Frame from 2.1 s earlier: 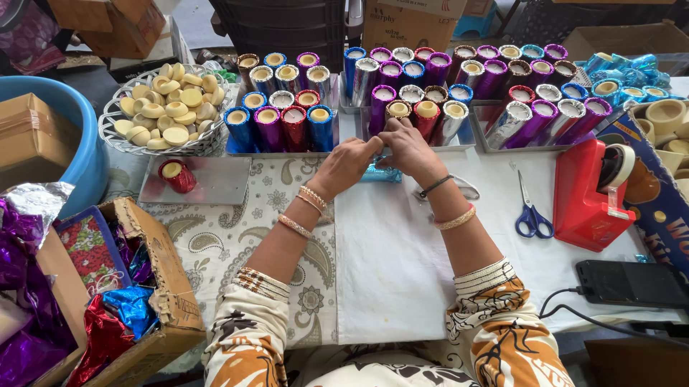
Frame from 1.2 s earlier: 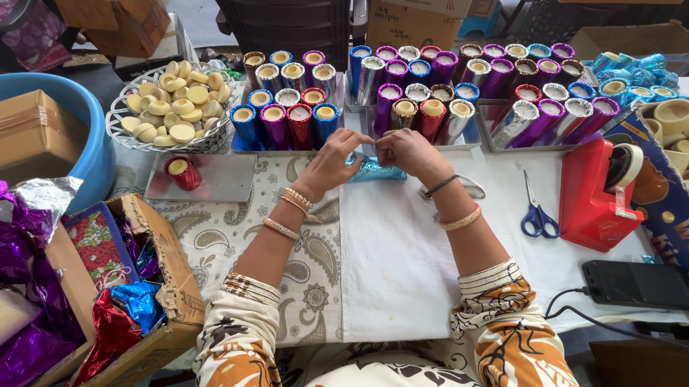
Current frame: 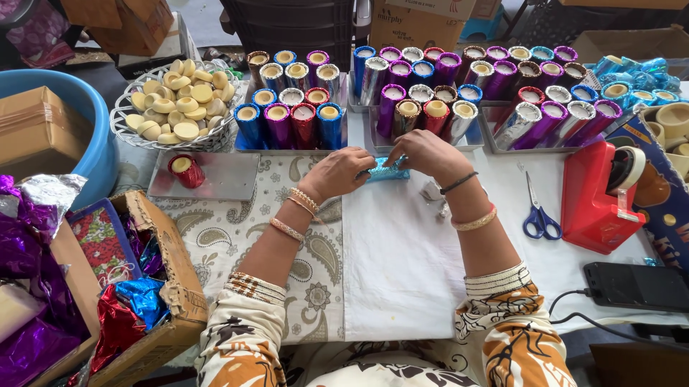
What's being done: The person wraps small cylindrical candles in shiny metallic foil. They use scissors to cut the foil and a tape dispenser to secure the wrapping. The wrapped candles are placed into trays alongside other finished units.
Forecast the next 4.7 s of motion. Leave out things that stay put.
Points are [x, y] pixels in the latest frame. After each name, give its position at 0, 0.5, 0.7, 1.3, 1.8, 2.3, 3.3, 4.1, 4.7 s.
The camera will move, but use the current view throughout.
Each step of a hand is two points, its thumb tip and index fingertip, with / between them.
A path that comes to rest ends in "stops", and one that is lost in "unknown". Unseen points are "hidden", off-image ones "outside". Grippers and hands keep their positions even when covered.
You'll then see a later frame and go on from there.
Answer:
light blue foil-wrapped candle: [384, 169] [384, 170] [386, 169] [389, 169] [388, 168] [380, 145] [384, 163] [383, 163] [381, 170]
left hand: [369, 177]/[369, 169] [370, 178]/[370, 170] [371, 178]/[367, 173] [384, 173]/[376, 153] [386, 181]/[379, 154] [387, 162]/[372, 122] [384, 176]/[387, 149] [384, 170]/[382, 141] [383, 158]/[378, 153]
right hand: [402, 172]/[387, 166] [382, 159]/[384, 149] [387, 172]/[384, 146] [412, 169]/[417, 155] [401, 164]/[401, 152] [402, 140]/[399, 126] [390, 161]/[388, 143] [395, 174]/[385, 151] [388, 169]/[387, 157]

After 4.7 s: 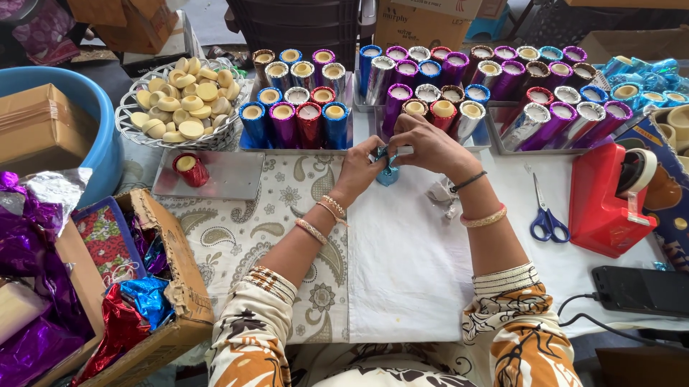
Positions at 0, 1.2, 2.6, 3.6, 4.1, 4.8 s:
left hand: [388, 157]/[383, 152] [390, 163]/[381, 138] [387, 158]/[386, 153] [383, 157]/[380, 134] [385, 159]/[388, 142] [383, 162]/[389, 152]
right hand: [394, 168]/[393, 156] [388, 155]/[393, 133] [394, 157]/[393, 153] [391, 162]/[390, 154] [391, 159]/[394, 145] [389, 157]/[392, 142]

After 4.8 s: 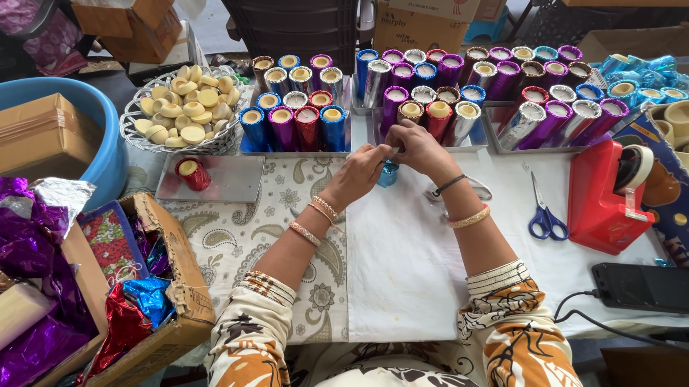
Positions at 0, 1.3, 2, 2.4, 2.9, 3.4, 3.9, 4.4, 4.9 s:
left hand: [383, 162]/[388, 152] [383, 155]/[381, 139] [396, 181]/[401, 157] [383, 159]/[388, 147] [382, 174]/[385, 160] [392, 181]/[389, 167] stops
right hand: [390, 158]/[392, 143] [396, 161]/[390, 155] [390, 146]/[390, 143] [388, 152]/[397, 150] [388, 153]/[387, 150] [409, 131]/[405, 124] [444, 156]/[446, 144] [445, 263]/[451, 246] [589, 217]/[619, 198]

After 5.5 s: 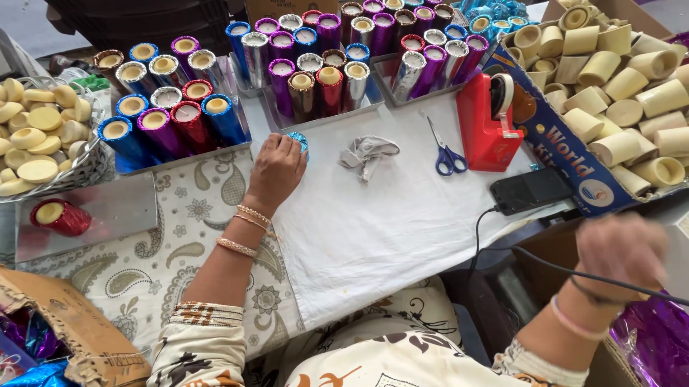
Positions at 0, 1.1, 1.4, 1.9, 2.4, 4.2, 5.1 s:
right hand: [655, 269]/[643, 275] [524, 118]/[525, 117] [518, 135]/[537, 129] [514, 150]/[524, 148] [526, 138]/[514, 150] unknown

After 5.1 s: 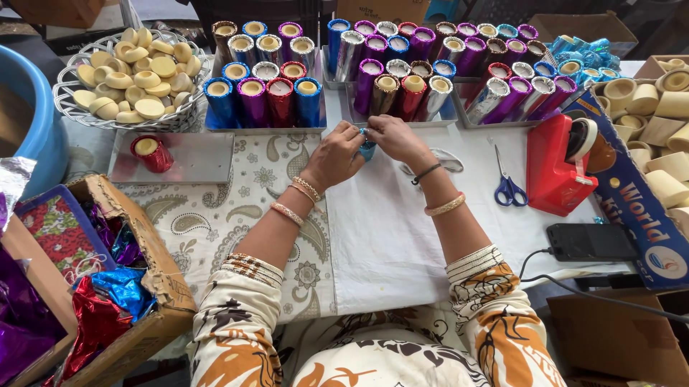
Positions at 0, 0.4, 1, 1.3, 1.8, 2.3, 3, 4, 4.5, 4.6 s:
left hand: [358, 154]/[361, 141] [359, 154]/[361, 141] [355, 151]/[363, 129] [356, 152]/[363, 134] [356, 149]/[360, 130] [365, 145]/[359, 128] [350, 132]/[359, 135] [378, 163]/[361, 129] [373, 163]/[362, 126] [373, 158]/[367, 130]
right hand: [366, 130]/[371, 130] [366, 132]/[371, 130] [365, 135]/[384, 135] [369, 135]/[376, 139] [378, 130]/[375, 140] [385, 120]/[377, 129] [374, 151]/[365, 113] [374, 123]/[375, 111] [378, 155]/[372, 131] [377, 153]/[373, 133]

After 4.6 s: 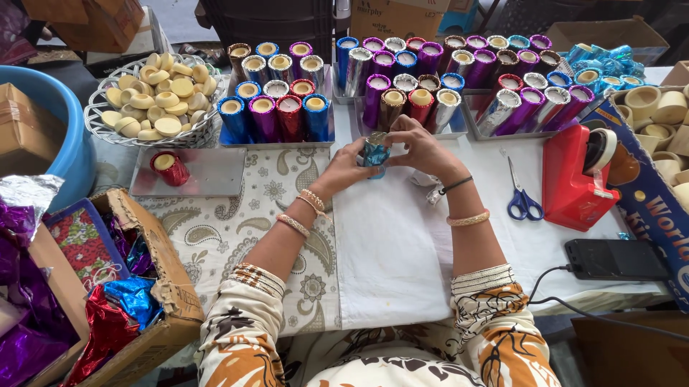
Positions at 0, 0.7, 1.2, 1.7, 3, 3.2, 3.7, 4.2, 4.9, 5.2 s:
left hand: [381, 171]/[377, 144] [375, 159]/[374, 144] [374, 157]/[377, 145] [364, 146]/[363, 141] [379, 171]/[373, 162] [378, 169]/[378, 159] [377, 168]/[376, 162] [378, 167]/[377, 161] [376, 166]/[377, 161] [370, 165]/[376, 157]
right hand: [385, 167]/[381, 147] [380, 158]/[380, 145] [388, 172]/[382, 160] [387, 168]/[379, 161] [386, 169]/[386, 157] [386, 169]/[387, 159] [394, 146]/[392, 139] [388, 154]/[385, 148] [381, 147]/[381, 142] [382, 147]/[384, 139]

